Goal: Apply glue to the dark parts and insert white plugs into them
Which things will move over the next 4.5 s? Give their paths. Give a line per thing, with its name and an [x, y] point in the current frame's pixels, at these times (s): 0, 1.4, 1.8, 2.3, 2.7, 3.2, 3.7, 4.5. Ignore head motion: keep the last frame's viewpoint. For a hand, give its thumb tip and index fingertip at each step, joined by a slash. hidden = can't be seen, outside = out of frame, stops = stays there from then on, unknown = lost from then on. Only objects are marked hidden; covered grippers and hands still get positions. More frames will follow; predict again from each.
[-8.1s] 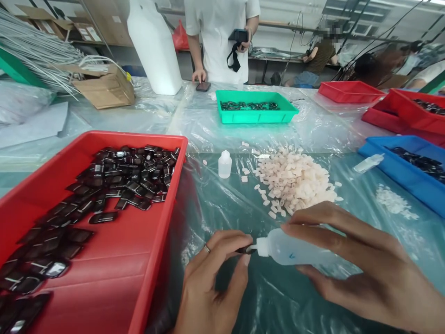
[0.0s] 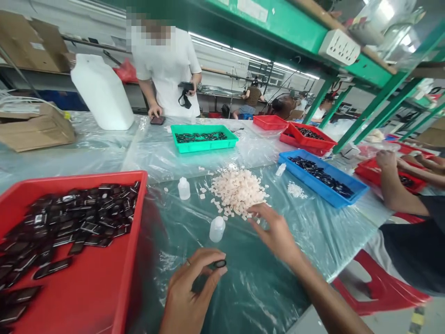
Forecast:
dark glossy plastic part: [219, 264] [223, 269] [222, 272] [222, 272] [225, 264] [223, 274] [223, 275] [224, 278]
small white plug: hidden [223, 261] [223, 264] hidden hidden hidden [231, 270] [232, 273]
left hand: [219, 267]/[225, 261] [228, 273]/[231, 275] [225, 272]/[228, 286] [226, 275]/[228, 290] [226, 268]/[229, 253] [229, 274]/[236, 264] [225, 275]/[230, 272] [228, 278]/[233, 280]
right hand: [246, 222]/[242, 213] [231, 267]/[224, 268] [228, 273]/[222, 270] [229, 275]/[218, 279] [303, 215]/[301, 213] [294, 214]/[297, 218] [235, 263]/[236, 264] [233, 269]/[232, 276]

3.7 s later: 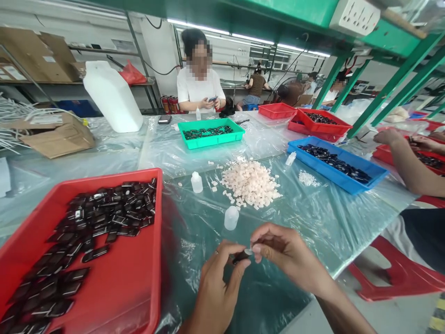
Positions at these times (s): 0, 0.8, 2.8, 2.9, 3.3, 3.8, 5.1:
translucent glue squeeze bottle: [232, 218] [232, 218] [232, 218] [232, 218] [229, 221] [238, 200] [236, 211]
dark glossy plastic part: [241, 257] [242, 259] [236, 289] [208, 299] hidden hidden hidden
dark glossy plastic part: hidden hidden hidden hidden hidden [229, 255] [213, 225]
left hand: [243, 257]/[247, 254] [246, 260]/[250, 261] [256, 268]/[261, 301] [226, 266]/[236, 296] [156, 228]/[156, 218] [219, 263]/[231, 238] [218, 228]/[217, 221]
right hand: [252, 245]/[252, 247] [250, 250]/[249, 257] unknown

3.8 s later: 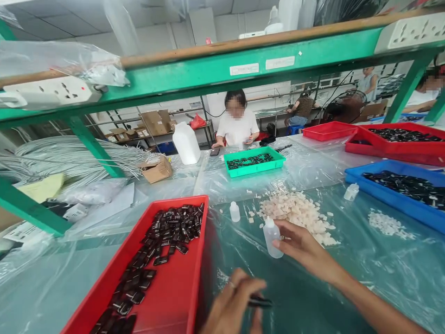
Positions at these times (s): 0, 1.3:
translucent glue squeeze bottle: [273, 238] [269, 249]
dark glossy plastic part: [259, 302] [246, 260]
left hand: [250, 307]/[262, 282] [251, 265]/[250, 257]
right hand: [272, 239]/[265, 228] [272, 257]/[265, 239]

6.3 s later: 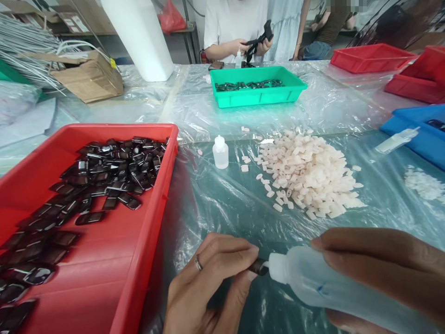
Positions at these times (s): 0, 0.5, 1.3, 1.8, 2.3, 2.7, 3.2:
translucent glue squeeze bottle: hidden [338, 251] [357, 174] [352, 181] [344, 254] [348, 283] hidden
dark glossy plastic part: [258, 267] [251, 256] hidden hidden hidden [248, 263] [250, 263]
left hand: [245, 269]/[263, 263] [243, 263]/[255, 256] unknown

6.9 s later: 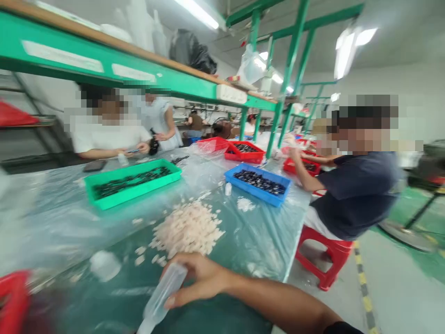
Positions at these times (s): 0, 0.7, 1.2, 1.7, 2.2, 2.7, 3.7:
translucent glue squeeze bottle: [163, 297] [175, 300] [176, 301] [176, 303] [173, 315] [174, 318] [183, 287]
right hand: [168, 323]/[167, 282] [176, 316]/[166, 288] [178, 312]/[168, 294] [175, 321]/[167, 296] outside/[163, 304] outside/[163, 307] [181, 303]/[174, 276]

